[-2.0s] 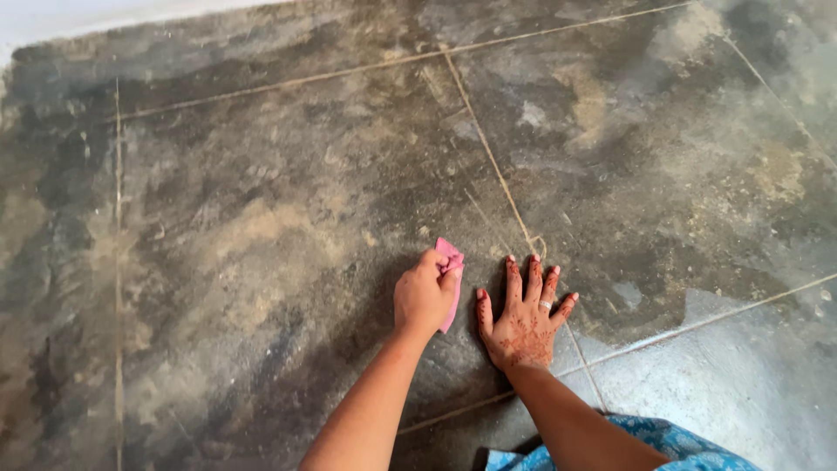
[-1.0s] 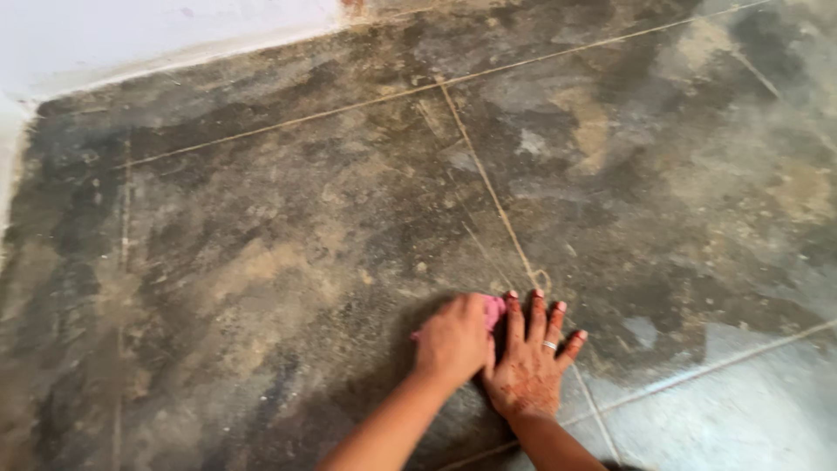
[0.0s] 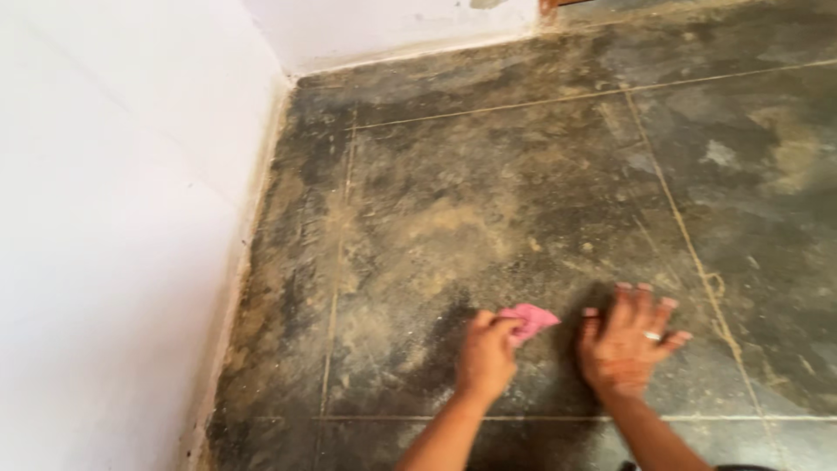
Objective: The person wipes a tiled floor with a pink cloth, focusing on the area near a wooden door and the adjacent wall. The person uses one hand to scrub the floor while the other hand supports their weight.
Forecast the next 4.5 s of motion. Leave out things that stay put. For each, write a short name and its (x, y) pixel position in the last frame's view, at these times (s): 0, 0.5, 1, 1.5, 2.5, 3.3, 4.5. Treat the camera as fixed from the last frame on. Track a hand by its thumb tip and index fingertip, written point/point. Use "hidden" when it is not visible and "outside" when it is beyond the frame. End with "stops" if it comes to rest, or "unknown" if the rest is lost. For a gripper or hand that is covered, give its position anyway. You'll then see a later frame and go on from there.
pink cloth: (526, 322) (296, 307) (425, 292) (427, 293) (400, 287) hidden hidden
left hand: (503, 339)/(510, 323) (312, 321)/(304, 310) (435, 314)/(414, 294) (437, 316)/(414, 293) (399, 287)/(391, 280) unknown
right hand: (588, 315)/(618, 288) (478, 310)/(508, 284) (475, 309)/(505, 283) (475, 308)/(504, 280) (465, 293)/(489, 281) unknown

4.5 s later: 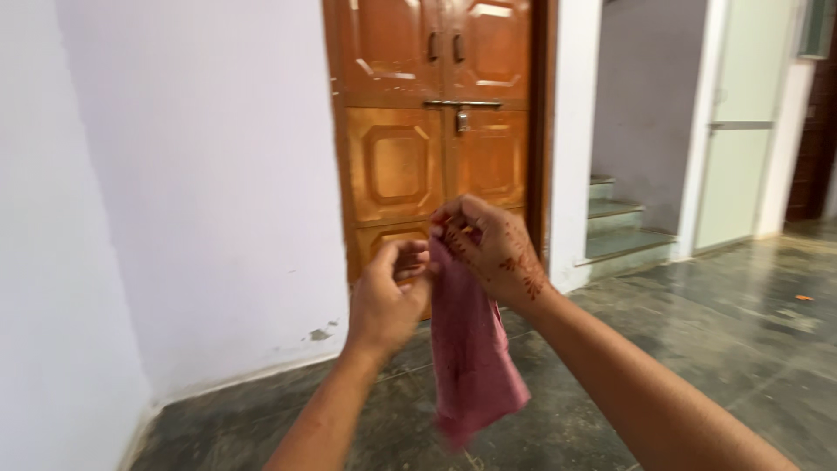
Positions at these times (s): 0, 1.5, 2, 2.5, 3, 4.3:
pink cloth: (468, 343) (653, 357) (716, 461) outside (758, 441) (695, 428)
left hand: (429, 264)/(422, 251) (635, 320)/(637, 316) (700, 450)/(697, 440) (688, 470)/(680, 470) (769, 450)/(768, 450) (700, 422)/(699, 431)
right hand: (438, 229)/(439, 221) (695, 335)/(676, 326) outside/(723, 455) outside outside outside

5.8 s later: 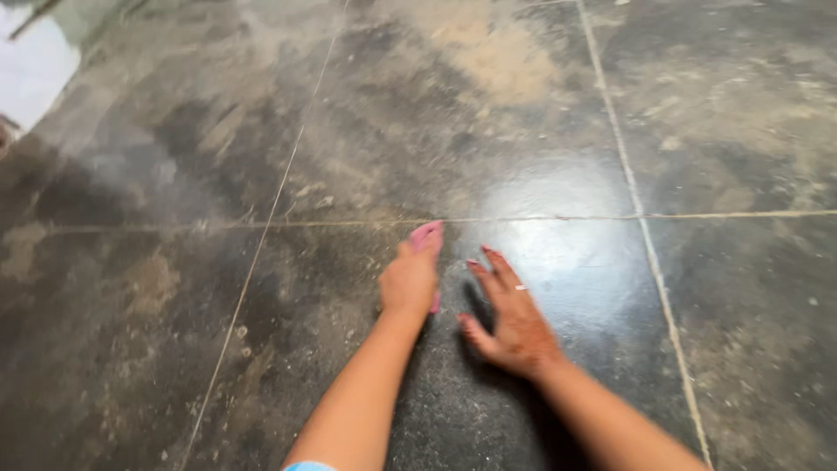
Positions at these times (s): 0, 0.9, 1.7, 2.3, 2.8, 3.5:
pink cloth: (428, 246) (591, 186) (611, 304) (546, 205) (450, 249) (368, 290)
left hand: (428, 264)/(432, 234) (592, 198)/(584, 200) (519, 306)/(528, 289) (362, 321)/(332, 293) (343, 316)/(308, 283) (350, 310)/(320, 274)
right hand: (472, 310)/(482, 257) (598, 282)/(624, 240) (610, 314)/(633, 301) (540, 209)/(536, 217) (463, 255)/(456, 255) (376, 316)/(374, 302)

